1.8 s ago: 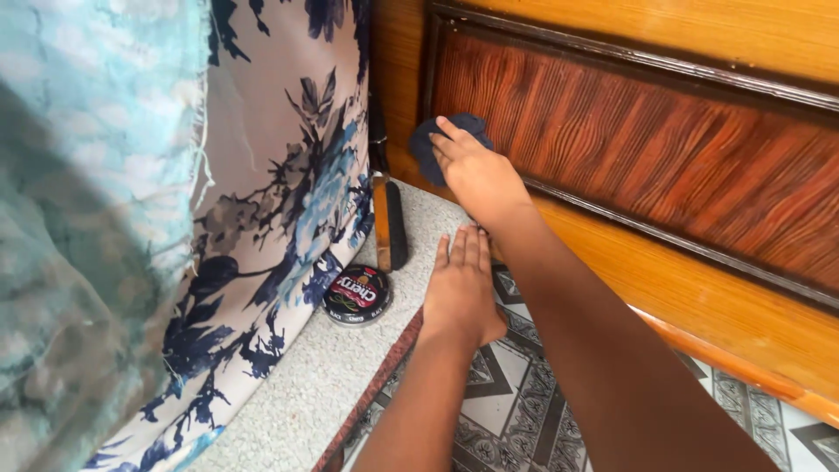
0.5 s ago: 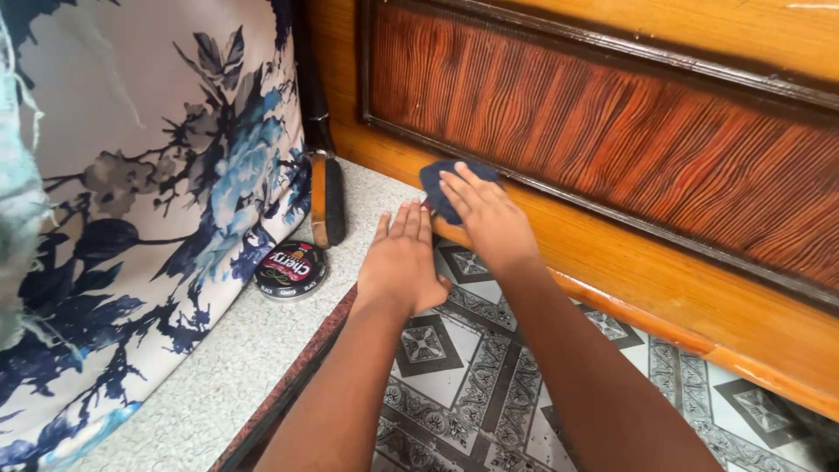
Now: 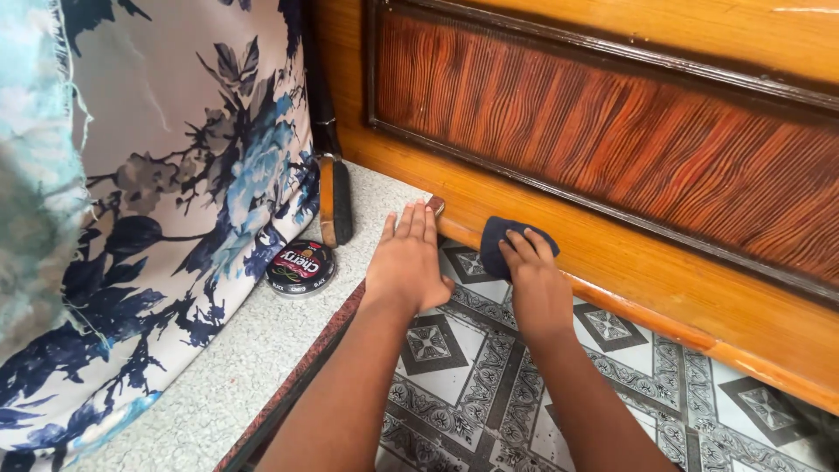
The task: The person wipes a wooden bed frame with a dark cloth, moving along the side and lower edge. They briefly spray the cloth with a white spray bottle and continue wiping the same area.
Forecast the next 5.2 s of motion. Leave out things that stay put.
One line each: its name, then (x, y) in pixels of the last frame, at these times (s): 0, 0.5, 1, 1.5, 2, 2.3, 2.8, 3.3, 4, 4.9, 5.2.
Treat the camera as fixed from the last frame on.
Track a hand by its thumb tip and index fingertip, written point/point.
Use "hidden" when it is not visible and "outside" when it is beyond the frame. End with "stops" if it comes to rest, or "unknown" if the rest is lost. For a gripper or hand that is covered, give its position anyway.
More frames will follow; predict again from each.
dark navy cloth: (514, 244) (510, 245) (503, 234) (464, 219) (486, 216) (509, 229) (552, 241) (506, 226) (696, 312) (723, 380) (694, 361)
white spray bottle with black trigger: hidden outside outside outside outside outside outside outside outside (585, 448) (476, 345)
left hand: (446, 278)/(425, 205) (519, 262)/(501, 244) (530, 250)/(474, 222) (480, 239)/(454, 214) (494, 231)/(462, 203) (531, 249)/(506, 223) (551, 268)/(538, 225) (521, 250)/(495, 222) (725, 343)/(676, 286) (657, 444)/(642, 410) (502, 323)/(496, 297)
right hand: (525, 271)/(503, 242) (517, 272)/(508, 226) (619, 297)/(605, 245) (616, 290)/(607, 241) (604, 308)/(609, 242) (604, 310)/(613, 241) (610, 327)/(611, 247) (603, 331)/(610, 248) (706, 323)/(711, 287) (753, 383)/(741, 343) (720, 366)/(744, 312)

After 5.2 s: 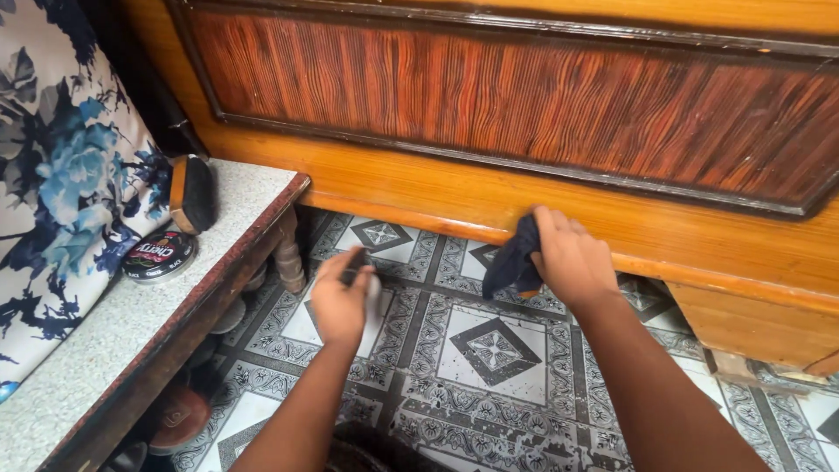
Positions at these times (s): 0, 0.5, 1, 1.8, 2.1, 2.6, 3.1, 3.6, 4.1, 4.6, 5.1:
dark navy cloth: (515, 260) (496, 241) (446, 214) (460, 226) (497, 236) (523, 181) (550, 197) (552, 235) (566, 204) (500, 203) (592, 262)
white spray bottle with black trigger: (363, 295) (318, 294) (326, 302) stops
left hand: (368, 267)/(358, 248) (357, 269)/(285, 261) (426, 250)/(398, 208) (429, 268)/(414, 214) (424, 261)/(416, 217) (431, 263)/(418, 218) (456, 245)/(421, 176) (461, 235)/(448, 170) (459, 243)/(445, 172) (473, 245)/(443, 173) (471, 248)/(442, 174)
right hand: (534, 258)/(538, 212) (499, 253)/(522, 215) (431, 246)/(415, 213) (450, 240)/(437, 222) (498, 254)/(474, 239) (507, 200)/(491, 179) (549, 220)/(523, 191) (559, 263)/(525, 239) (566, 232)/(545, 198) (500, 227)/(480, 199) (608, 283)/(587, 256)

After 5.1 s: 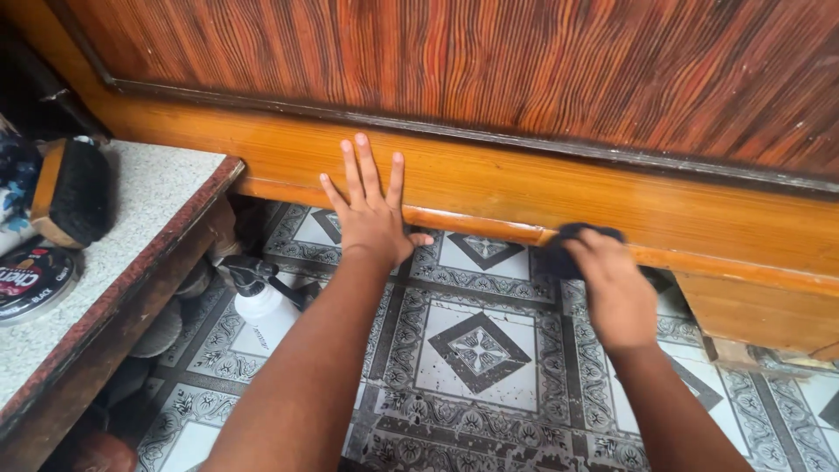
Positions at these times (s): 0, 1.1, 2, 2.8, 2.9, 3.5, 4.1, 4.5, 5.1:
dark navy cloth: (577, 249) (603, 227) (622, 178) (686, 243) (634, 245) (650, 262) (738, 273) (614, 259) (720, 271)
left hand: (434, 237)/(395, 148) (435, 264)/(385, 178) (456, 198)/(473, 118) (465, 268)/(457, 197) (465, 271)/(453, 201) (488, 293)/(450, 206) (481, 300)/(450, 207) (478, 299)/(451, 206) (557, 295)/(599, 232)
right hand: (596, 274)/(571, 243) (615, 250)/(588, 223) (619, 217)/(556, 183) (676, 268)/(715, 230) (640, 279)/(667, 231) (670, 272)/(662, 249) (760, 288)/(754, 268) (627, 273)/(605, 238) (738, 307)/(713, 256)

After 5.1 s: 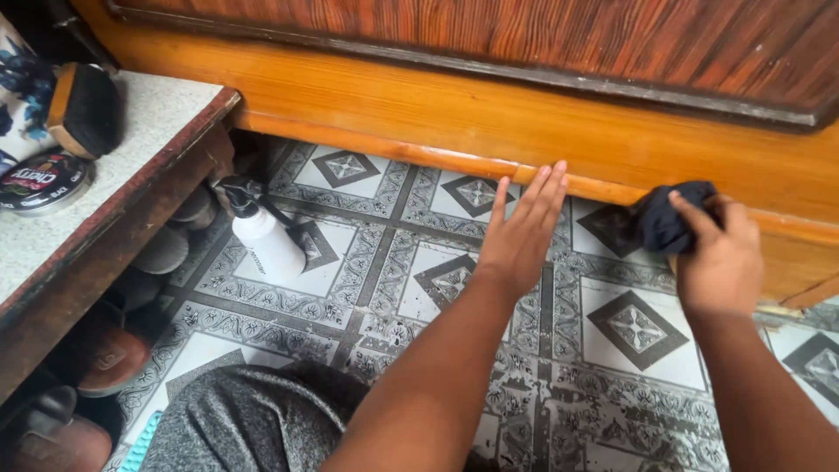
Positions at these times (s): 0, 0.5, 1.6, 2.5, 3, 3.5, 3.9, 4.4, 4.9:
dark navy cloth: (674, 216) (711, 231) (716, 195) (757, 209) outside (738, 206) (826, 216) (762, 243) (666, 250)
left hand: (521, 236)/(561, 175) (531, 241)/(567, 180) (541, 244)/(569, 178) (536, 252)/(573, 180) (537, 249)/(576, 182) (550, 255)/(573, 183) (545, 258)/(571, 184) (551, 265)/(570, 189) (551, 264)/(567, 185)
right hand: (688, 251)/(667, 201) (738, 257)/(729, 218) (680, 201)/(748, 197) (754, 214)/(771, 209) outside (718, 225)/(758, 210) (797, 209)/(832, 213) (735, 232)/(756, 229) (650, 255)/(658, 264)

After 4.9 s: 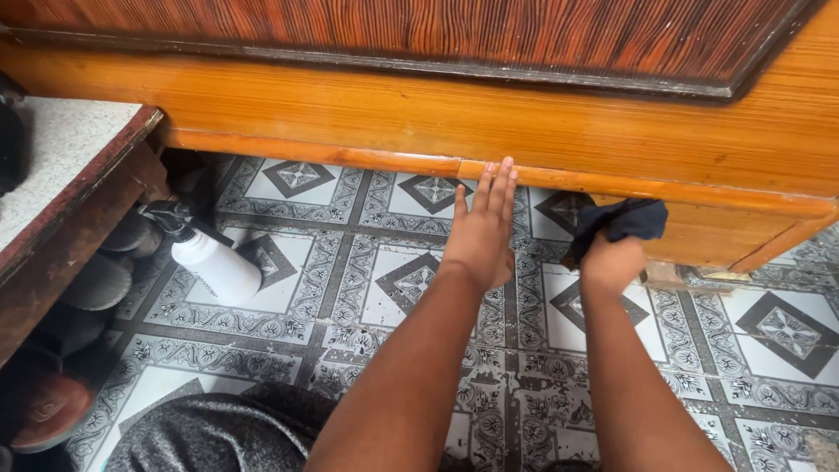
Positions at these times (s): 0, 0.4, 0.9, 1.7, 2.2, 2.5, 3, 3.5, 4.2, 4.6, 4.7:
dark navy cloth: (621, 223) (705, 228) (723, 234) (639, 249) (722, 243) (681, 267) (695, 213) (770, 215) (685, 255) (604, 207) (604, 195)
left hand: (506, 251)/(511, 170) (505, 255)/(514, 170) (503, 260)/(513, 176) (573, 277)/(600, 235) (554, 283)/(583, 235) (543, 295)/(580, 248) (538, 291)/(567, 248) (533, 287)/(567, 243) (508, 282)/(541, 232) (509, 272)/(549, 224) (500, 256)/(546, 205)
right hand: (607, 230)/(616, 238) (673, 224)/(669, 237) (731, 221)/(784, 236) (649, 233)/(651, 232) (712, 231)/(748, 227) (688, 250)/(693, 240) (658, 205)/(714, 198) (758, 201)/(794, 201) (735, 232)/(712, 239) (610, 196)/(615, 193) (632, 176)/(625, 180)

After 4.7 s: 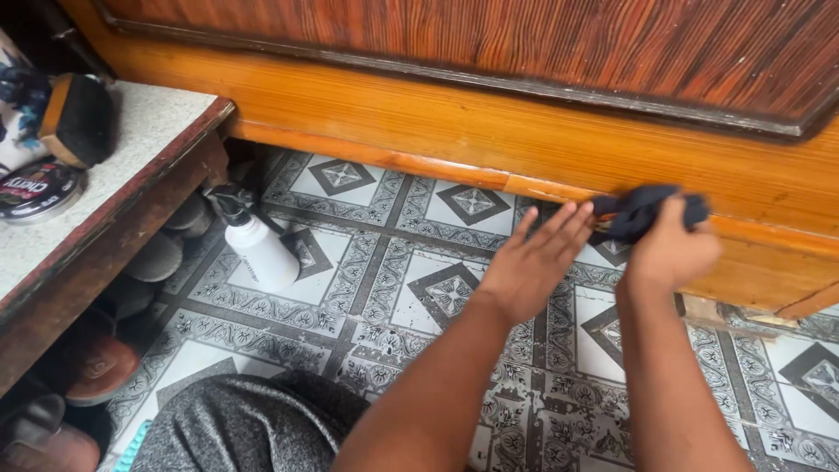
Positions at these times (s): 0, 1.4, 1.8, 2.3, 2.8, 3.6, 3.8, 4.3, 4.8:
dark navy cloth: (645, 214) hidden (837, 243) outside (810, 244) (838, 254) outside outside (782, 194)
left hand: (532, 265)/(585, 218) (517, 232)/(553, 173) (639, 233)/(688, 186) (613, 242)/(680, 191) (620, 255)/(680, 190) (625, 264)/(685, 196) (628, 265)/(685, 199) (631, 263)/(682, 198) (535, 208)/(621, 177)

